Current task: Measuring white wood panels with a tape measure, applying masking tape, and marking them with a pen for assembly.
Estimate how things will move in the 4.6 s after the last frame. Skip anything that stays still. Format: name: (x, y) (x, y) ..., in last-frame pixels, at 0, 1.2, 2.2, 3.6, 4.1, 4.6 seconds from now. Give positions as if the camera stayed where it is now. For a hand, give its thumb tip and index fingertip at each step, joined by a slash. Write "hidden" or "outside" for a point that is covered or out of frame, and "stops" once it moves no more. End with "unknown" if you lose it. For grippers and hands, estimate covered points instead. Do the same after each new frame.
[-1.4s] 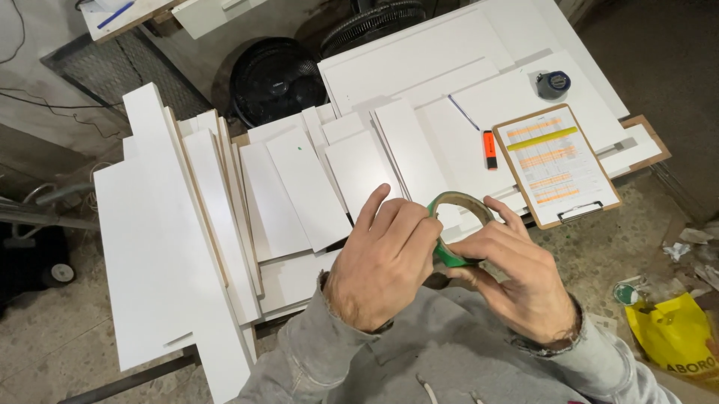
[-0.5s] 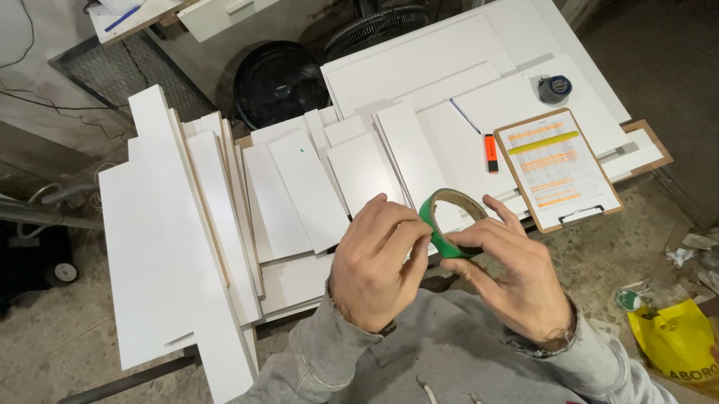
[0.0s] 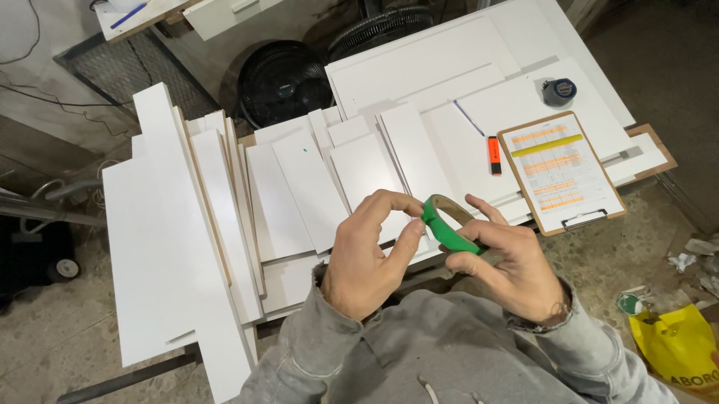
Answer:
green masking tape roll: (454, 224) (442, 175) (427, 125) (428, 118) (469, 105) (437, 102)
green tape strip: hidden (419, 168) (404, 123) (411, 106) (404, 70) (409, 108)
left hand: (421, 225)/(415, 214) (406, 167)/(402, 172) (387, 138)/(386, 144) (402, 120)/(403, 119) (386, 102)/(384, 102) (394, 125)/(393, 128)
right hand: (448, 261)/(452, 254) (438, 173)/(434, 171) (421, 118)/(420, 118) (419, 117)/(419, 120) (466, 104)/(461, 104) (426, 110)/(427, 116)

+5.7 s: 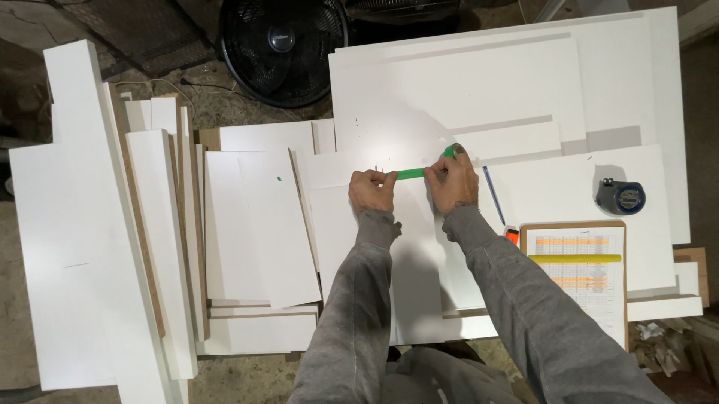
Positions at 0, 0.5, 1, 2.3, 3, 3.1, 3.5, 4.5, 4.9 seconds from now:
green masking tape roll: (454, 156) (452, 156) (455, 156) (465, 397) outside outside outside outside outside
green tape strip: (410, 174) (407, 174) (404, 172) (405, 249) stops
left hand: (395, 174)/(379, 180) (396, 176)/(383, 184) (400, 172)/(374, 179) outside/(463, 385) outside outside outside outside outside
right hand: (427, 172)/(437, 174) (425, 172)/(436, 174) (406, 173)/(433, 176) outside/(481, 377) outside outside outside outside outside

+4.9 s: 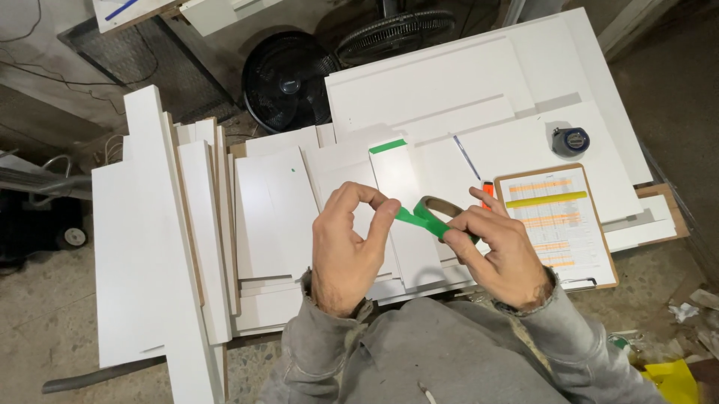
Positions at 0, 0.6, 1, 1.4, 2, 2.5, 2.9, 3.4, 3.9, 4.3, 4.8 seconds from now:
green masking tape roll: (445, 220) (456, 207) (467, 198) (455, 191) (452, 190) (443, 187) (430, 193) (437, 223) (442, 199) (446, 197) (438, 205)
small green tape scrap: hidden hidden hidden hidden hidden hidden hidden hidden (337, 192) (351, 172) (359, 137)
left hand: (389, 199)/(381, 204) (430, 259)/(388, 230) (370, 257)/(360, 241) (434, 234)/(413, 215) (422, 223)/(406, 208) (406, 214)/(400, 211) (397, 212)/(394, 213) (437, 202)/(437, 201) (338, 174)/(329, 173) (356, 207)/(339, 172) (391, 196)/(353, 145)
right hand: (446, 235)/(447, 240) (449, 245)/(450, 233) (461, 223)/(455, 224) (451, 220)/(444, 219) (452, 214)/(438, 212) (450, 218)/(435, 209) (432, 234)/(432, 217) (431, 234)/(427, 225) (455, 222)/(445, 216) (463, 216)/(454, 217) (453, 226)/(449, 222)

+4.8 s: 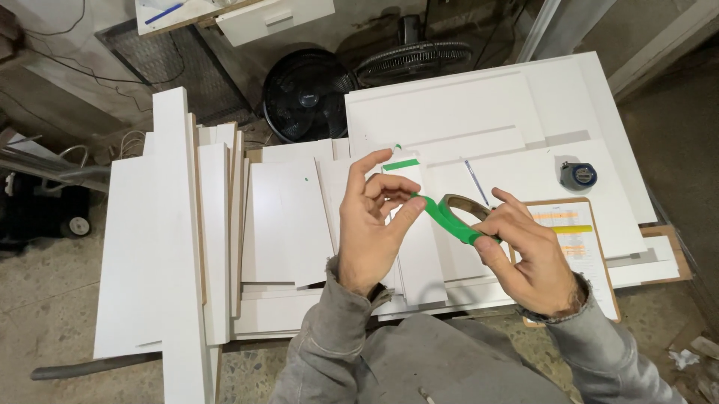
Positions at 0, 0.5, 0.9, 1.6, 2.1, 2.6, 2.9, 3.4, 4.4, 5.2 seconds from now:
green masking tape roll: (465, 219) (454, 219) (433, 215) (425, 216) (431, 215) (444, 207) (438, 177) (406, 153) (418, 131) (411, 135)
narrow white wood panel: (417, 236) (417, 236) (417, 236) (417, 236) (417, 236) (417, 236) (417, 236) (394, 210) (417, 255) (417, 255)
green tape strip: (430, 206) (430, 212) (419, 217) (385, 206) (393, 211) (370, 194) (368, 181) (345, 206) (389, 144) (393, 148)
small green tape scrap: (397, 147) (413, 156) (390, 160) (359, 165) (364, 178) (329, 166) (337, 164) (317, 193) (371, 130) hidden
left hand: (422, 205)/(390, 155) (422, 207)/(410, 161) (409, 209)/(406, 164) (364, 195)/(353, 166) (374, 202)/(362, 177) (349, 195)/(321, 171) (356, 191)/(331, 170) (332, 215)/(313, 198) (380, 148)/(368, 133) (384, 150)/(377, 145)
right hand: (478, 241)/(473, 237) (451, 233)/(447, 221) (419, 238)/(422, 219) (422, 220)/(417, 219) (430, 214)/(428, 227) (448, 201)/(442, 210) (421, 190)/(429, 175) (398, 169)/(400, 145) (401, 142)/(416, 131) (400, 144)/(413, 132)

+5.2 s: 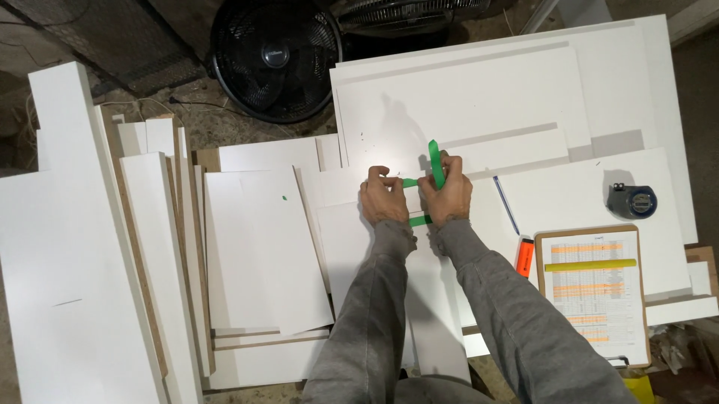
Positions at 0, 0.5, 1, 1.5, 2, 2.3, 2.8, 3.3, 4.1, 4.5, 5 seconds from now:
green masking tape roll: (437, 167) (433, 167) (443, 162) (470, 200) (470, 231) (475, 241) (480, 259) (470, 268) (426, 172) (457, 176) (457, 150)
narrow white wood panel: (431, 303) (431, 303) (431, 303) (431, 303) (431, 303) (431, 303) (431, 303) (431, 303) (433, 298) (442, 326) (442, 326)
narrow white wood panel: (413, 202) (413, 202) (413, 202) (413, 202) (413, 202) (413, 202) (413, 202) (413, 202) (408, 205) (423, 223) (423, 223)
green tape strip: (410, 182) (411, 181) (413, 178) (414, 197) stops
green tape strip: hidden hidden hidden hidden hidden hidden (454, 241) (445, 247) (318, 225) (398, 195) (428, 174)
small green tape scrap: hidden hidden hidden (414, 152) hidden hidden hidden hidden (277, 229) (359, 182) (398, 158)
left hand: (397, 183)/(388, 175) (402, 184)/(393, 171) (408, 178)/(371, 162) (427, 180)/(409, 156) (451, 207)/(442, 181) (446, 215)/(441, 202) (444, 238)/(438, 218) (422, 262)/(428, 235) (301, 250)/(269, 232) (382, 204)/(357, 181) (415, 174)/(397, 155)
right hand: (421, 178)/(440, 164) (421, 182)/(437, 161) (426, 174)/(451, 157) (453, 205)/(470, 189) (468, 238)/(467, 231) (475, 241)/(465, 232) (475, 252)/(468, 241) (463, 256)/(462, 263) (419, 196)/(421, 185) (439, 192)/(447, 172) (440, 170)/(455, 143)

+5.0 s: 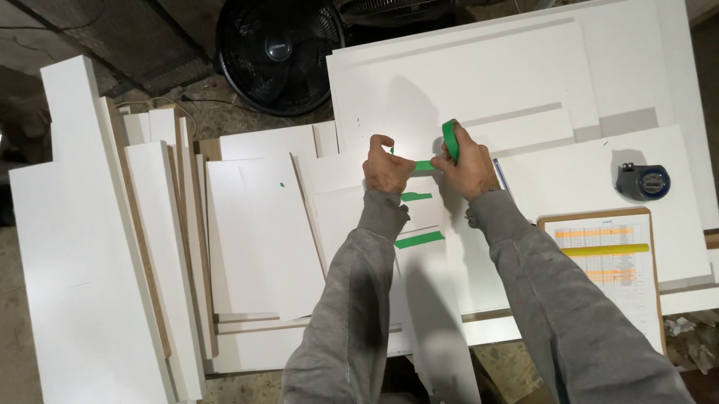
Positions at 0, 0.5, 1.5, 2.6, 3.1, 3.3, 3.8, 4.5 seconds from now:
green masking tape roll: (452, 140) (449, 140) (480, 136) outside outside outside outside outside
green tape strip: (424, 166) (419, 165) (422, 163) (404, 224) stops
small green tape scrap: (392, 149) (377, 143) (347, 130) outside hidden hidden hidden hidden
left hand: (410, 165)/(391, 146) (407, 164)/(391, 145) (403, 166)/(355, 131) outside outside outside outside outside
right hand: (434, 161)/(450, 133) (430, 163)/(448, 137) (442, 165)/(478, 133) outside outside outside outside outside

